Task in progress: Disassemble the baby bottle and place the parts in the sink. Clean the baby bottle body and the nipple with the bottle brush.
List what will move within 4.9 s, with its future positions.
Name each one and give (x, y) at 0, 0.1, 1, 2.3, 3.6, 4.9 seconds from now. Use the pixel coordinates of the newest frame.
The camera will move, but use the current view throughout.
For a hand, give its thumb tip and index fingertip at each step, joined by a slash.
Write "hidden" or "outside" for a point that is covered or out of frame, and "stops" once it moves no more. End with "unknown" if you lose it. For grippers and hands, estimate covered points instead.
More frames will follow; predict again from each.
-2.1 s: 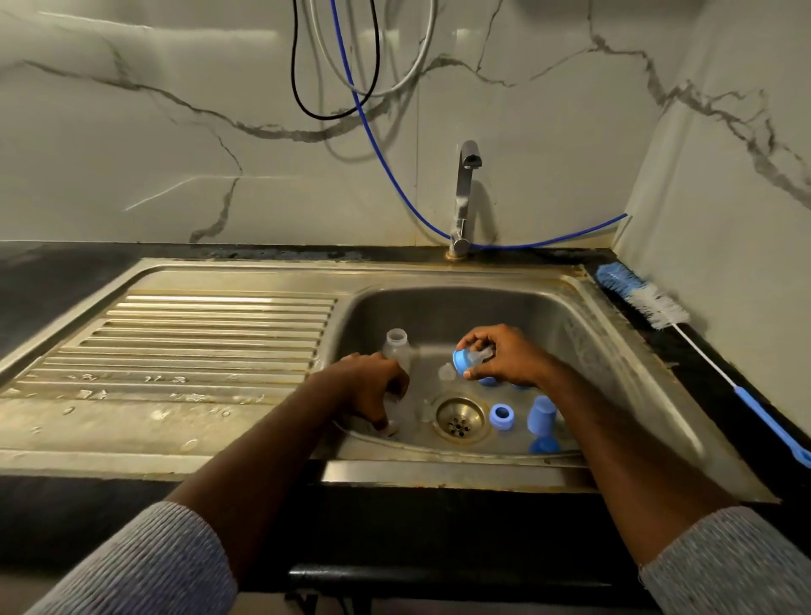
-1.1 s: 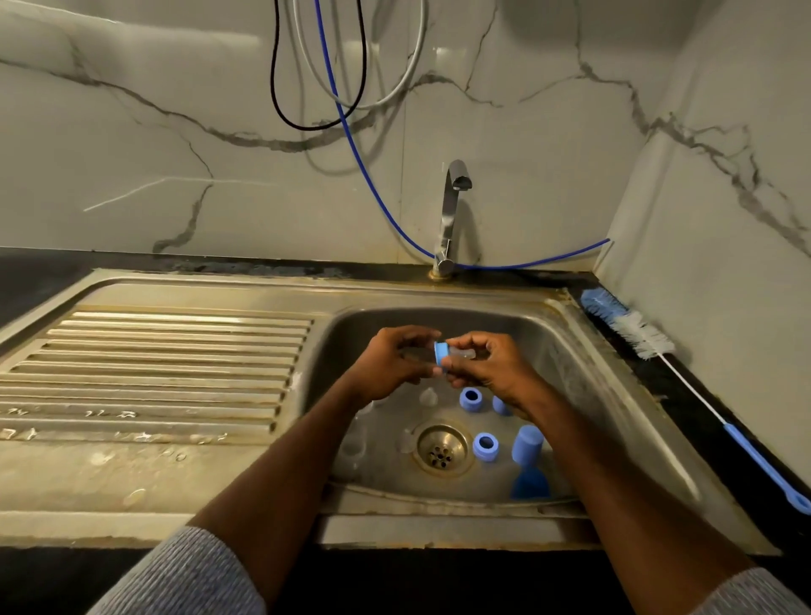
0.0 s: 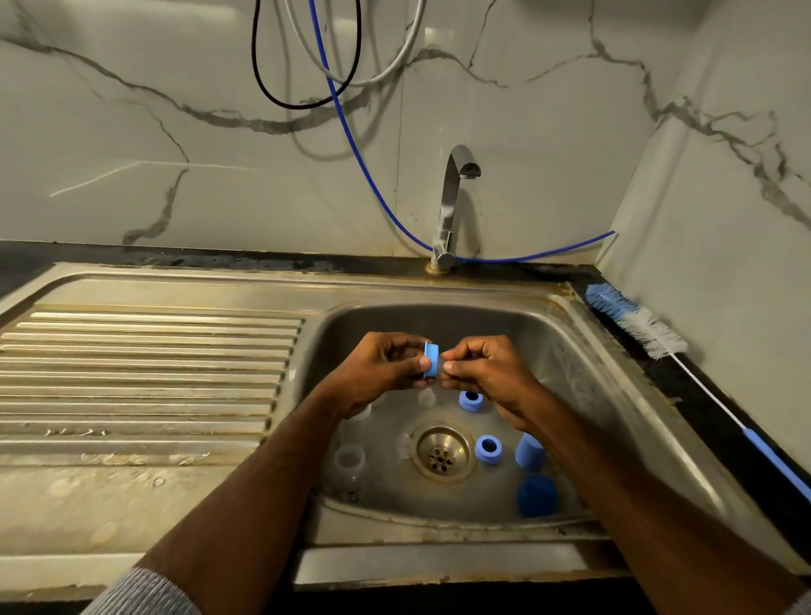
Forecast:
teal-blue bottle collar ring: (432, 360) (433, 359) (446, 350) (491, 493) stops
clear silicone nipple: (422, 359) (423, 358) (430, 348) (416, 378) (403, 484) hidden
left hand: (426, 363)/(431, 346) (427, 365)/(433, 346) (440, 361)/(436, 339) (425, 389)/(423, 373) (406, 370)/(405, 364) (510, 376)/(512, 380)
right hand: (444, 368)/(442, 365) (444, 368)/(442, 364) (458, 339)/(451, 346) (467, 440)/(458, 442) (408, 473)/(402, 457) (620, 380)/(608, 378)

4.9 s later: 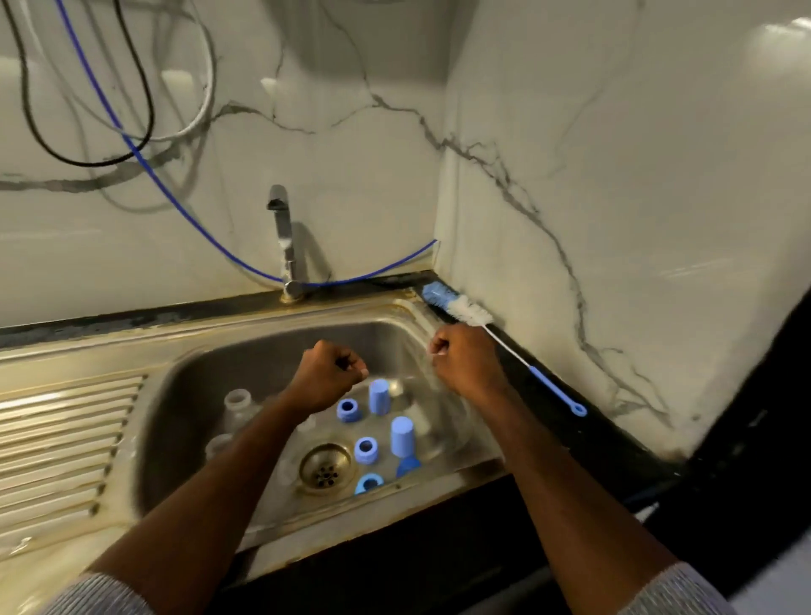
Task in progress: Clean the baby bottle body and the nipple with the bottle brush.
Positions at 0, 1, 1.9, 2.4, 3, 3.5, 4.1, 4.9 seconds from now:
blue and white bottle brush: (497, 340) (320, 337) (313, 331) (321, 323) (315, 346) (317, 350) (300, 338) (306, 352)
clear baby bottle body: (242, 410) (239, 409) (251, 370) (167, 326) (138, 341) (153, 348) (140, 343) (156, 361)
left hand: (358, 375)/(359, 378) (238, 392)/(237, 384) (252, 365)/(237, 359) (194, 331)/(168, 306) (168, 350)/(143, 320) (182, 360)/(170, 327) (165, 345)/(136, 327) (137, 319)/(155, 342)
right hand: (439, 354)/(431, 355) (354, 342)/(365, 344) (342, 343)/(352, 359) (354, 336)/(360, 348) (350, 353)/(355, 359) (353, 353)/(358, 360) (336, 340)/(339, 344) (335, 330)/(346, 332)

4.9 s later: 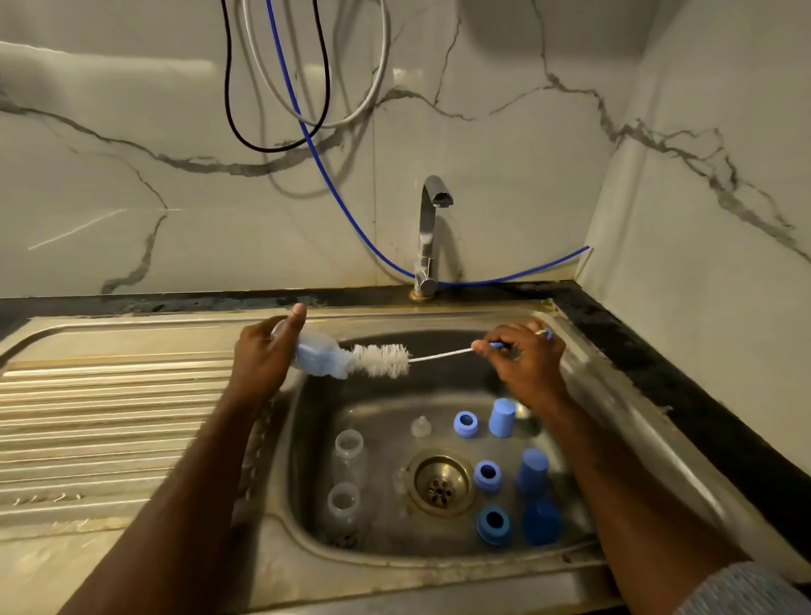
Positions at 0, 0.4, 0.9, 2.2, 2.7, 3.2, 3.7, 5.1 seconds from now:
blue and white bottle brush: (436, 356) (451, 340) (437, 344) (439, 336) (430, 348) (436, 334) (424, 340) (439, 330)
clear baby bottle body: (310, 351) (303, 343) (313, 333) (303, 327) (301, 332) (313, 318) (295, 323) (301, 321)
left hand: (298, 307)/(306, 329) (279, 298)/(293, 321) (294, 304)/(300, 308) (274, 308)/(279, 300) (272, 309)/(294, 324) (295, 316)/(288, 290) (261, 303)/(286, 314) (273, 308)/(286, 298)
right hand: (477, 341)/(490, 346) (489, 334)/(500, 335) (483, 340)/(484, 348) (489, 347)/(486, 339) (482, 359)/(477, 352) (484, 343)/(483, 342) (473, 351)/(469, 350) (483, 340)/(485, 335)

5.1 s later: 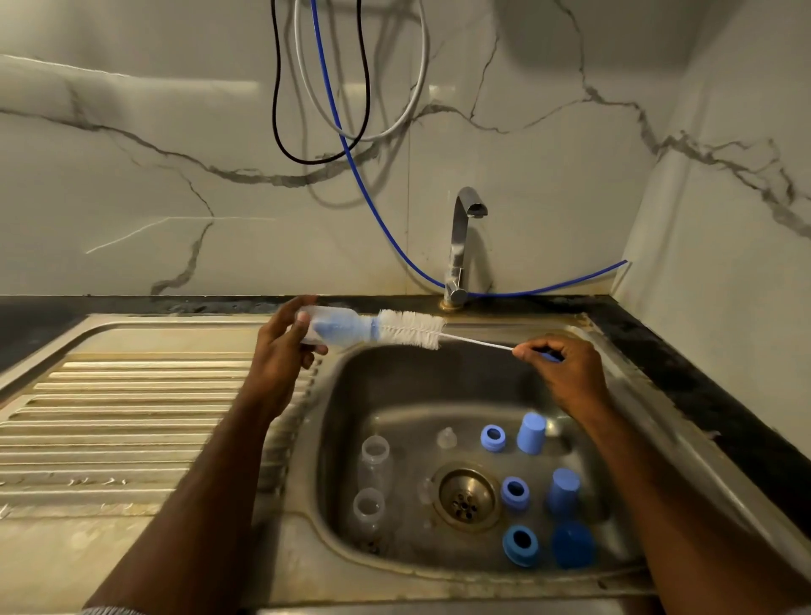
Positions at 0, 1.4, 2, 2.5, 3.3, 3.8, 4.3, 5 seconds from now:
blue and white bottle brush: (469, 340) (473, 352) (458, 338) (472, 346) (462, 333) (442, 342) (457, 344) (440, 331)
clear baby bottle body: (333, 326) (315, 331) (332, 322) (310, 326) (325, 321) (364, 344) (356, 337) (366, 331)
left hand: (308, 312)/(320, 303) (290, 312)/(305, 307) (315, 323)/(314, 309) (297, 318)/(298, 311) (326, 326)/(306, 320) (368, 345)/(358, 337) (360, 360)/(347, 321) (355, 360)/(363, 310)
right hand: (513, 352)/(516, 347) (518, 366)/(519, 360) (504, 351)/(512, 364) (519, 354)/(524, 373) (508, 364)/(500, 364) (484, 370)/(481, 370) (501, 365)/(500, 368) (482, 356)/(482, 359)

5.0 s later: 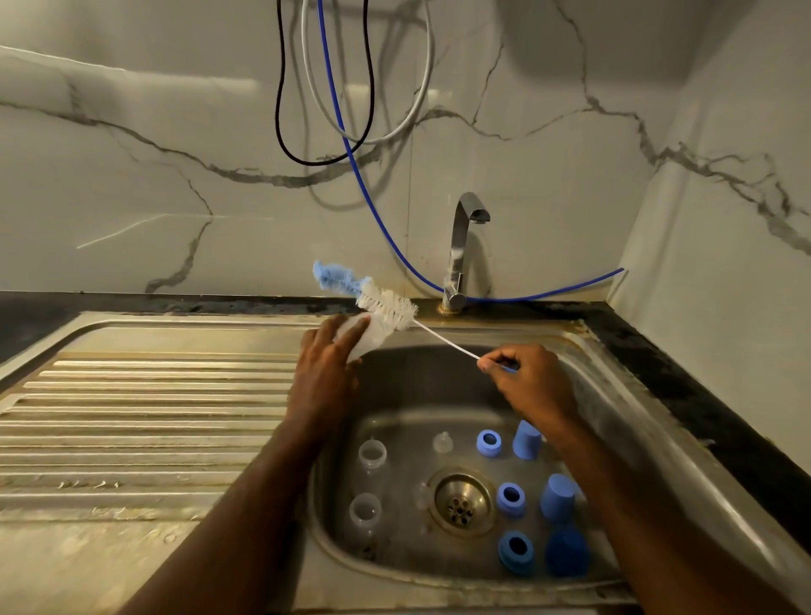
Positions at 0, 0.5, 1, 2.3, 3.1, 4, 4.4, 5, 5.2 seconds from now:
blue and white bottle brush: (440, 336) (454, 345) (441, 339) (451, 338) (451, 335) (430, 343) (439, 345) (435, 350) (438, 337)
left hand: (354, 364)/(363, 313) (354, 344)/(346, 331) (353, 345)/(375, 355) (357, 326)/(387, 348) (367, 346)/(345, 316) (348, 338)/(379, 347) (368, 335)/(381, 336) (360, 337)/(374, 335) (380, 331)/(384, 341)
right hand: (481, 362)/(481, 364) (496, 367)/(498, 369) (481, 365)/(483, 370) (490, 366)/(491, 368) (490, 360)/(494, 370) (472, 369)/(477, 375) (481, 366)/(485, 370) stops

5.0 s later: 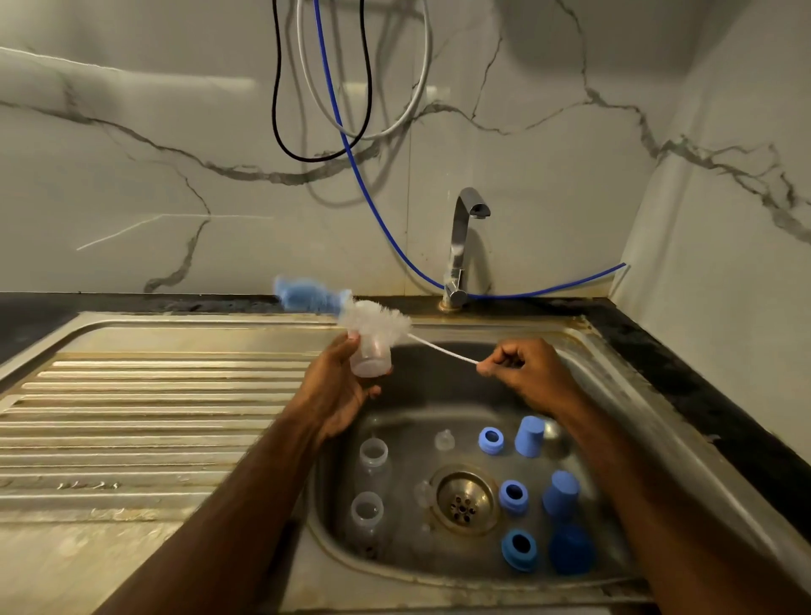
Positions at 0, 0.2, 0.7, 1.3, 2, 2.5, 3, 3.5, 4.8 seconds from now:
blue and white bottle brush: (436, 347) (439, 334) (428, 342) (432, 329) (428, 336) (429, 341) (434, 351) (424, 335) (425, 327)
clear baby bottle body: (371, 346) (375, 340) (366, 349) (380, 342) (374, 351) (376, 343) (368, 346) (382, 349) (356, 326)
left hand: (360, 334)/(374, 332) (380, 328)/(384, 338) (366, 323)/(381, 330) (376, 337)/(382, 331) (369, 326)/(382, 333) (370, 337)/(368, 330) (342, 319)/(373, 325) (382, 338)/(391, 334) (335, 316)/(367, 327)
right hand: (477, 369)/(482, 372) (480, 360)/(483, 366) (470, 367)/(475, 373) (470, 359)/(478, 369) (468, 363)/(474, 373) (469, 369)/(476, 376) (472, 374)/(488, 383) (461, 367)/(471, 378) (462, 360)/(469, 367)

